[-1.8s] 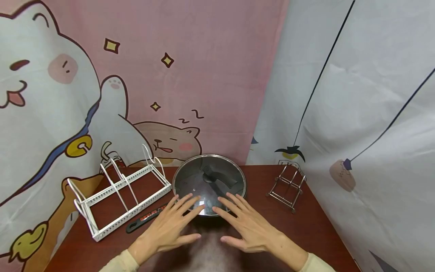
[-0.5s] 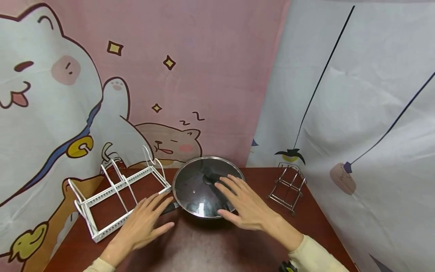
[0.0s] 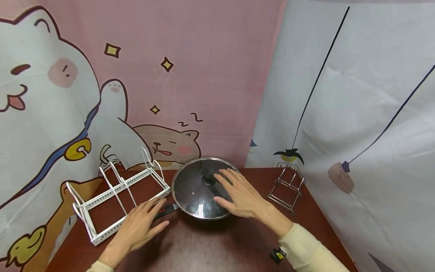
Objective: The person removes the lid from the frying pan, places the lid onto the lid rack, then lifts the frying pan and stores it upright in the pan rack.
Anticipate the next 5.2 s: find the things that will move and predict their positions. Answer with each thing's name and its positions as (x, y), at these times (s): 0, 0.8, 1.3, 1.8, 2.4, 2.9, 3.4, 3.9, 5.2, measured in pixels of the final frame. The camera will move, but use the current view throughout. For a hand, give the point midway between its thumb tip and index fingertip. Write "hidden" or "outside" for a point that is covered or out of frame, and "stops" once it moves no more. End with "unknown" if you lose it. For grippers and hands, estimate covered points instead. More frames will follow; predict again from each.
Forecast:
left hand: (171, 211) (168, 211) (166, 212) (165, 216) (164, 218) (163, 219) stops
right hand: (220, 187) (216, 178) (216, 176) (216, 176) (218, 178) (216, 180) (216, 181) stops

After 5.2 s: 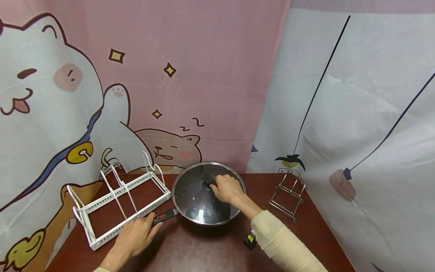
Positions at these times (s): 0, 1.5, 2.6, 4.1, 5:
glass pan lid with black handle: (209, 193) (210, 190) (212, 192) (214, 188) (219, 184)
right hand: (220, 187) (221, 183) (226, 184) (235, 181) (242, 178)

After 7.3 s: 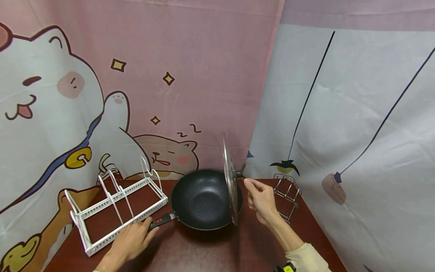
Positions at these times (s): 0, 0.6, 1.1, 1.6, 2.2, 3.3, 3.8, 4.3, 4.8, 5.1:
glass pan lid with black handle: (230, 178) (233, 178) (237, 177) (242, 176) (249, 176) (262, 176) (269, 175) (275, 175) (277, 175) (279, 175)
left hand: (159, 229) (159, 230) (159, 230) (159, 230) (159, 230) (159, 230) (158, 230) (158, 230) (161, 221) (165, 217)
right hand: (248, 181) (252, 184) (255, 185) (259, 184) (265, 185) (277, 184) (284, 185) (291, 186) (294, 187) (295, 187)

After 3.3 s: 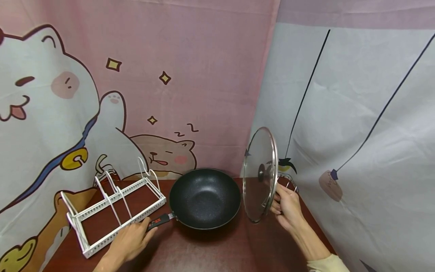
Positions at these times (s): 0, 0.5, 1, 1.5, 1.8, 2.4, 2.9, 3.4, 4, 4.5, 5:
glass pan lid with black handle: (260, 175) (266, 173) (272, 174) (275, 173) (276, 174) (280, 174) (283, 173) (285, 172) (291, 169) (295, 169) (300, 167)
left hand: (157, 230) (157, 230) (157, 230) (159, 221) (164, 217) (182, 213) (201, 211) (218, 208) (234, 204) (242, 199) (254, 195)
right hand: (275, 182) (282, 183) (288, 184) (291, 185) (292, 185) (296, 185) (299, 185) (301, 182) (306, 182) (313, 184) (315, 181)

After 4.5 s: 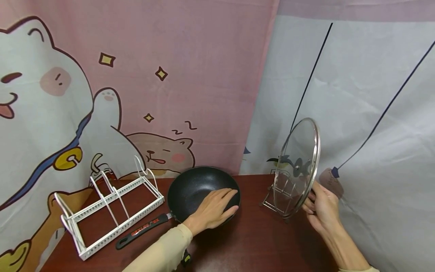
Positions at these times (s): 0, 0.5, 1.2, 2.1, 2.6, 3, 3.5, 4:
glass pan lid with black handle: (297, 168) (301, 167) (305, 167) (308, 169) (305, 170) stops
left hand: (242, 199) (254, 195) (268, 188) (274, 182) (277, 182) stops
right hand: (315, 183) (317, 180) (321, 181) (325, 183) (322, 182) (319, 182) stops

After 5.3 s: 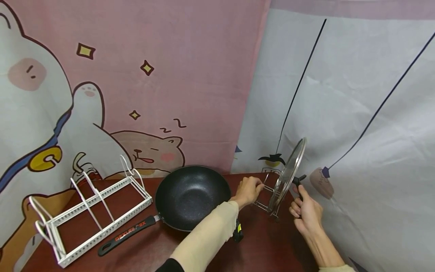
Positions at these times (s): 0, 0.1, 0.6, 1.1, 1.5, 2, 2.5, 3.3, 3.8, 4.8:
left hand: (269, 186) (269, 186) (269, 187) (269, 187) (270, 187) (269, 187) (268, 188) (263, 189) (258, 197) (237, 205)

